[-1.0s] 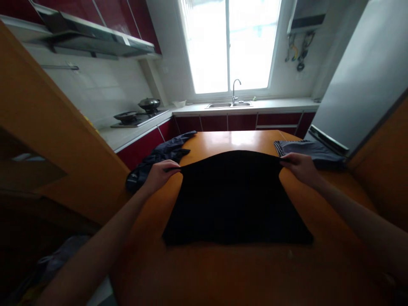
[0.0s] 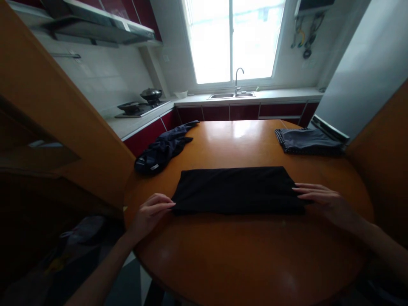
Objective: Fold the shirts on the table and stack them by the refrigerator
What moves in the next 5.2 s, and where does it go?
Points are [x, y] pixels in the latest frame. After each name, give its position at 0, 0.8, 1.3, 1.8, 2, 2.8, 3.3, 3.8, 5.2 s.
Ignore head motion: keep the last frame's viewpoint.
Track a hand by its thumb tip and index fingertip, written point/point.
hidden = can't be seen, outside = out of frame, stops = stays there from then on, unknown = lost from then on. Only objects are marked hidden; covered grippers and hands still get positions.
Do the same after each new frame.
left hand: [170, 207]/[176, 207] [173, 205]/[182, 202] [190, 189]/[198, 178] [238, 189]/[240, 175] [231, 188]/[227, 172] [210, 187]/[211, 173] [229, 193]/[230, 176] [237, 188]/[237, 174] [229, 190]/[226, 173]
right hand: [308, 200]/[298, 200] [304, 204]/[293, 201] [287, 191]/[275, 181] [238, 185]/[237, 171] [243, 183]/[246, 169] [253, 186]/[251, 171] [243, 202]/[238, 184] [243, 198]/[239, 179] [241, 184]/[245, 169]

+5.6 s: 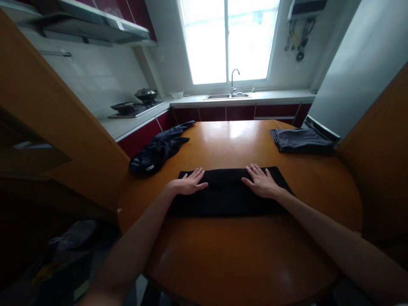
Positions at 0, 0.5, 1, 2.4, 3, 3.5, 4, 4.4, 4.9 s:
black shirt: [229, 191] [229, 191] [229, 191] [239, 190] [241, 189] [242, 187] [224, 193] [214, 194] [218, 190]
left hand: [208, 184]/[205, 172] [194, 167]/[192, 164] [218, 183]/[220, 169] [238, 191]/[235, 175] unknown
right hand: [242, 178]/[247, 167] [262, 168]/[262, 165] [268, 166]/[267, 162] [269, 172]/[276, 172] [275, 183]/[276, 181] [270, 171]/[266, 168] [230, 162]/[233, 158] [213, 181]/[208, 176] [235, 163]/[229, 162]

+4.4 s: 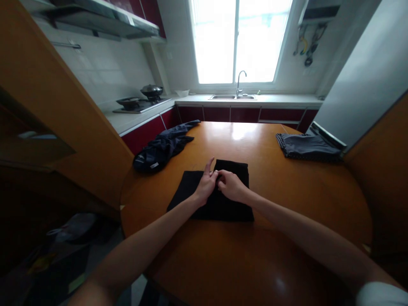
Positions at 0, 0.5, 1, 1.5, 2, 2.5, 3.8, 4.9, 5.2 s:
black shirt: [220, 197] [225, 194] [207, 191] stops
left hand: [218, 170]/[215, 160] [225, 181]/[225, 165] [196, 179]/[192, 164] [188, 188]/[188, 174] [185, 186]/[189, 175] [201, 201]/[200, 185] [214, 189]/[215, 174] [203, 221]/[218, 206] [201, 220]/[216, 212]
right hand: [218, 183]/[213, 178] [242, 166]/[236, 164] [222, 165]/[222, 170] [218, 170]/[219, 172] [218, 170]/[219, 173] [217, 171]/[219, 172] [217, 170]/[219, 171] [230, 217]/[214, 197] [230, 217]/[210, 200]

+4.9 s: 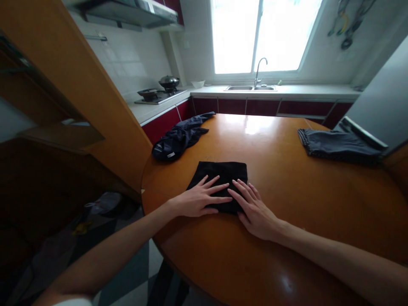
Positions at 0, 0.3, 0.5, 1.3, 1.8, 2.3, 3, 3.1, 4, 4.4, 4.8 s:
black shirt: [220, 184] [220, 184] [220, 184] [220, 184] [220, 184] [220, 184] [221, 182] [221, 182] [276, 159] [344, 142] [345, 126]
left hand: [217, 212]/[232, 199] [214, 210]/[230, 204] [217, 191]/[229, 186] [214, 169]/[211, 161] [203, 161]/[202, 156] [207, 163]/[201, 162] [205, 170]/[199, 174] [205, 170]/[199, 173] [248, 160]/[242, 139] [306, 144]/[307, 121] [315, 130]/[315, 111]
right hand: [244, 212]/[229, 190] [244, 212]/[224, 192] [237, 204]/[224, 188] [251, 165]/[250, 160] [247, 166]/[247, 162] [245, 164]/[244, 166] [240, 171]/[245, 176] [239, 171]/[244, 176] [299, 153]/[294, 151] [380, 138]/[375, 135] [362, 121]/[363, 122]

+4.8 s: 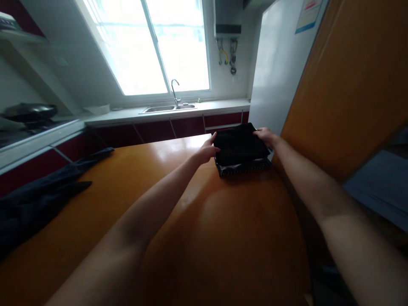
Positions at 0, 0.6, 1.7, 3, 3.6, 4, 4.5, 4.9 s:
black shirt: [240, 144] [240, 152] [237, 157] stops
navy button-up shirt: [38, 194] [38, 194] [38, 194] [38, 194] [38, 194] [37, 212] [84, 214] [84, 208]
left hand: [220, 152]/[216, 133] [228, 156]/[224, 147] [220, 148]/[217, 144] [132, 217]/[135, 205] [54, 227]/[59, 215] outside/[8, 229] [143, 229]/[153, 215] [114, 218]/[109, 209]
right hand: [250, 135]/[251, 136] [250, 140]/[253, 138] [249, 145]/[254, 144] [152, 212]/[157, 200] [156, 212]/[160, 202] [156, 212]/[160, 202] [158, 197]/[162, 188] [138, 222]/[136, 222]

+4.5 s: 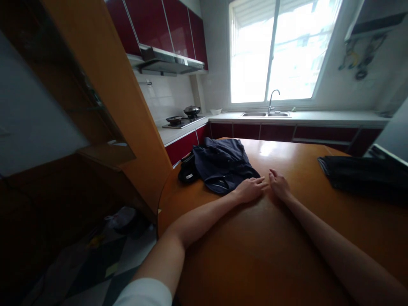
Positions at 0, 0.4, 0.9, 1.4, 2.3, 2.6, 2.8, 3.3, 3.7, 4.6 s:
navy button-up shirt: [224, 165] [224, 162] [223, 162] [226, 164] [251, 169] [254, 171] [257, 179] [257, 179] [258, 181] [258, 182]
left hand: [261, 188]/[268, 183] [241, 173]/[237, 168] [234, 172]/[234, 169] [255, 186]/[265, 184] [245, 177]/[242, 177] [256, 190]/[251, 191] [266, 201]/[264, 204] [234, 171]/[234, 168] [234, 174]/[233, 174] [237, 172]/[237, 167]
right hand: [270, 174]/[269, 169] [257, 182]/[253, 182] [260, 188]/[254, 187] [260, 175]/[256, 169] [303, 171]/[304, 167] unknown

